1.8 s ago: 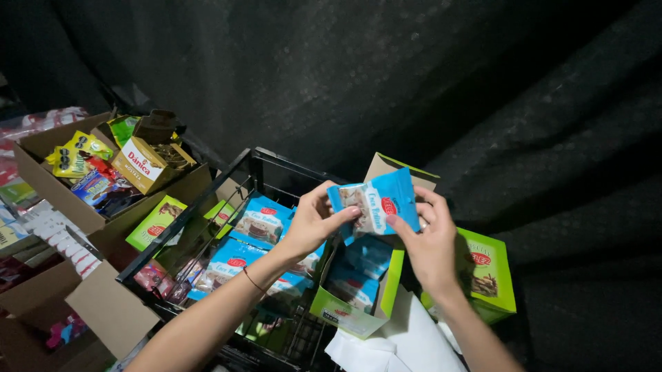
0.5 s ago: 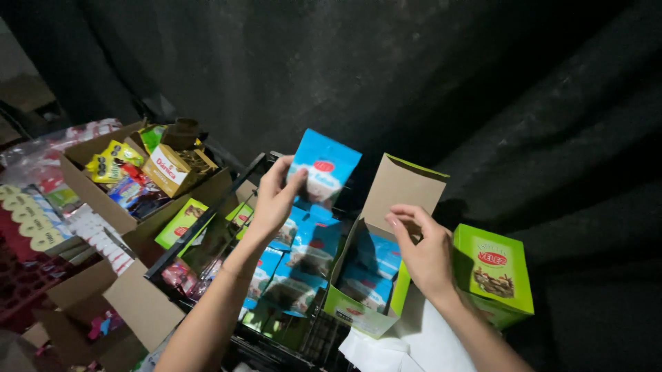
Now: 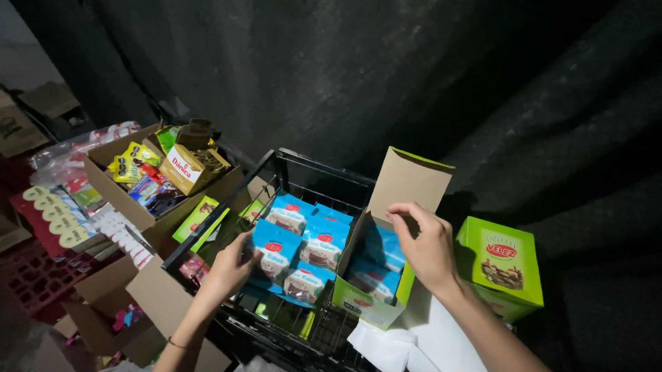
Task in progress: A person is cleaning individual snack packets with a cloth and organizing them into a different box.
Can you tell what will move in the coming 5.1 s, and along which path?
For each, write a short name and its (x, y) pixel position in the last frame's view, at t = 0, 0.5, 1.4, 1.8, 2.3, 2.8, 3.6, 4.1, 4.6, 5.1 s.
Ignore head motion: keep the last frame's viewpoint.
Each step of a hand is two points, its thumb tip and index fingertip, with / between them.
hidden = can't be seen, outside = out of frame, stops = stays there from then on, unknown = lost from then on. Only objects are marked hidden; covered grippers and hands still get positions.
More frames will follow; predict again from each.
blue snack packet: (272, 253) (272, 258) (245, 256) stops
blue snack packet: (383, 248) (383, 248) (378, 246) (375, 252) (387, 219) (396, 233) (337, 169) (331, 190) (319, 275) (313, 281)
open green carton: (376, 269) (376, 269) (373, 271) (371, 272) (374, 268) (370, 270) (370, 270) (375, 265) (389, 244) (390, 247)
left hand: (263, 252)/(258, 234) (253, 258)/(247, 228) (388, 196)/(396, 194) (387, 195)/(397, 194) (360, 173)/(386, 179) (402, 228)/(412, 216) (341, 150)/(340, 157) (333, 176)/(333, 180) (313, 257)/(327, 240) (317, 267)/(309, 243)
right hand: (395, 215)/(386, 210) (395, 216)/(384, 213) (391, 237)/(389, 234) (388, 245)/(392, 246) (416, 205)/(408, 201) (387, 217)/(401, 209) (417, 204)/(425, 190) (421, 219)/(445, 202) (445, 206)/(468, 187) (435, 212)/(441, 202)

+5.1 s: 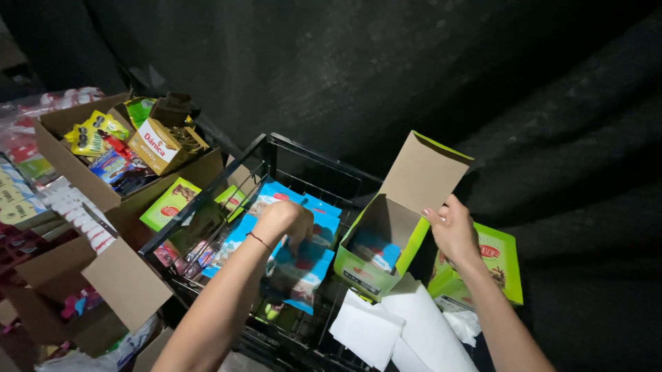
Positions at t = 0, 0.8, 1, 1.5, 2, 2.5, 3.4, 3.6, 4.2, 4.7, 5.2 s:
blue snack packet: (373, 251) (373, 251) (373, 251) (378, 241) (383, 230) (389, 219) (471, 179) (464, 179) (446, 186) (340, 199) (327, 216)
open green carton: (382, 244) (378, 249) (373, 255) (370, 254) (367, 259) (370, 259) (384, 255) stops
left hand: (304, 260)/(296, 235) (388, 193)/(390, 186) (389, 190)/(400, 185) (378, 195)/(390, 188) (378, 191)/(390, 189) (382, 183)/(389, 185) (395, 203)/(409, 198) (402, 192)/(406, 200) (392, 188)/(395, 180) (318, 200)/(318, 183) (302, 214)/(311, 185)
right hand: (427, 212)/(433, 202) (423, 202)/(438, 228) (384, 230)/(384, 233) (370, 274)/(379, 270) (376, 252)/(376, 254) (416, 214)/(421, 229) (405, 225)/(406, 213) (414, 216)/(429, 201) (414, 218)/(419, 208) (413, 219)/(411, 210) (410, 224)/(405, 215)

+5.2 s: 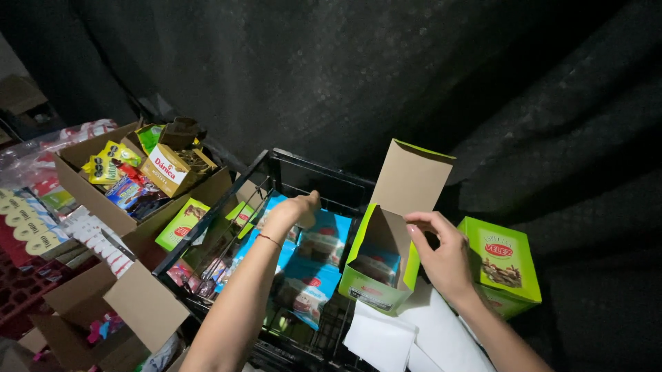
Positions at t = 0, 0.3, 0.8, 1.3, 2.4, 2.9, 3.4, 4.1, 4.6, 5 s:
blue snack packet: (379, 266) (379, 266) (379, 266) hidden (414, 204) (408, 184) (411, 192) (398, 199) (342, 182) (278, 225)
left hand: (307, 225)/(315, 195) (333, 203)/(332, 183) (389, 209)/(390, 204) (387, 211)/(392, 192) (391, 194)/(390, 218) (386, 200)/(399, 203) (403, 209)/(408, 203) (388, 192)/(391, 196) (331, 173)/(336, 169) (274, 215)/(267, 207)
right hand: (411, 228)/(405, 219) (409, 231)/(401, 225) (390, 251)/(383, 251) (380, 282)/(384, 278) (441, 214)/(444, 181) (390, 238)/(378, 227) (419, 219)/(423, 218) (410, 225)/(412, 222) (413, 226)/(413, 230) (406, 229)/(403, 232)

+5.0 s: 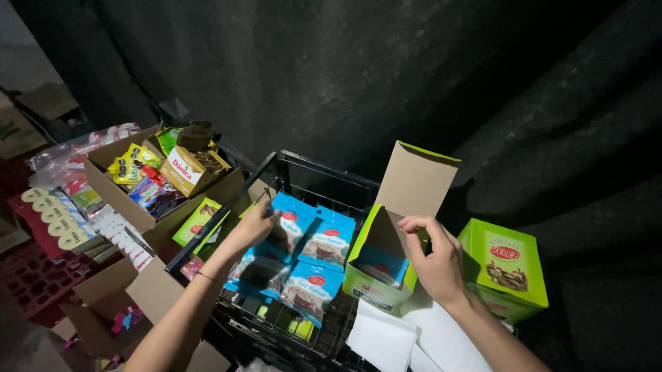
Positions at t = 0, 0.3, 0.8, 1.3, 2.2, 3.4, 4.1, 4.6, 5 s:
blue snack packet: (286, 224) (286, 228) (271, 236) stops
blue snack packet: (382, 267) (382, 267) (382, 267) hidden hidden (403, 204) (406, 202) (362, 171) (314, 259)
left hand: (283, 215)/(276, 208) (283, 234)/(271, 209) (394, 208)/(402, 202) (388, 210)/(399, 213) (387, 211)/(399, 211) (394, 220)/(394, 206) (396, 205)/(400, 213) (352, 175)/(352, 156) (300, 258)/(304, 232)
right hand: (409, 230)/(405, 233) (411, 230)/(405, 232) (409, 235)/(400, 236) (381, 283)/(387, 279) (385, 268)/(390, 274) (406, 238)/(446, 201) (406, 237)/(416, 220) (416, 230)/(423, 211) (411, 232)/(419, 208)

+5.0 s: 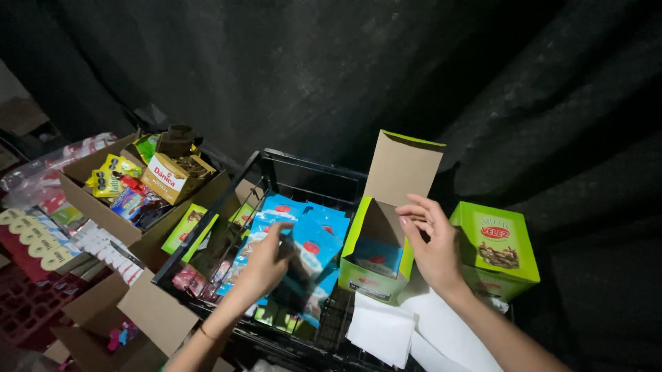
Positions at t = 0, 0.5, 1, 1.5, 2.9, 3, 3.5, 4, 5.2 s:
blue snack packet: (307, 255) (305, 272) (317, 275) stops
blue snack packet: (376, 257) (376, 257) (376, 257) hidden (377, 240) (379, 225) (396, 215) (396, 205) (302, 229)
left hand: (293, 255)/(295, 229) (279, 266)/(288, 245) (304, 253)/(308, 227) (380, 195)/(389, 196) (370, 192)/(385, 195) (366, 193)/(384, 195) (400, 239)/(400, 203) (389, 208)/(391, 192) (283, 230)/(283, 205)
right hand: (402, 220)/(408, 195) (399, 222)/(401, 201) (401, 225)/(391, 214) (377, 268)/(381, 264) (399, 233)/(385, 236) (414, 222)/(395, 219) (423, 202)/(404, 202) (405, 200)/(415, 179) (400, 209)/(400, 188)

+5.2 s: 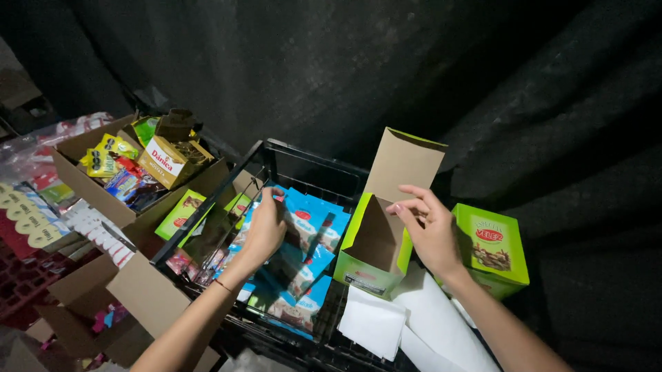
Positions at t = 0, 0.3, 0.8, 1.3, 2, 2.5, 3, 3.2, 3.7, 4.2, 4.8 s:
white folded cloth: (371, 321) (371, 321) (357, 315) (352, 319) (386, 209) (398, 194) (426, 185) (410, 197) (428, 188) (418, 189) (422, 177)
left hand: (279, 222)/(281, 198) (274, 227)/(275, 207) (378, 191)/(368, 173) (374, 187)/(374, 200) (373, 191)/(376, 200) (382, 199)/(389, 193) (375, 199)/(385, 184) (377, 199)/(386, 182) (375, 199)/(385, 185) (377, 200)/(387, 186) (379, 201)/(390, 178)
right hand: (397, 207)/(398, 187) (390, 219)/(387, 212) (384, 341)/(372, 333) (368, 337)/(346, 314) (406, 228)/(391, 230) (399, 213)/(387, 206) (423, 203)/(412, 197) (408, 212)/(397, 211) (423, 204)/(413, 206) (426, 194)/(414, 196) (414, 199)/(399, 192)

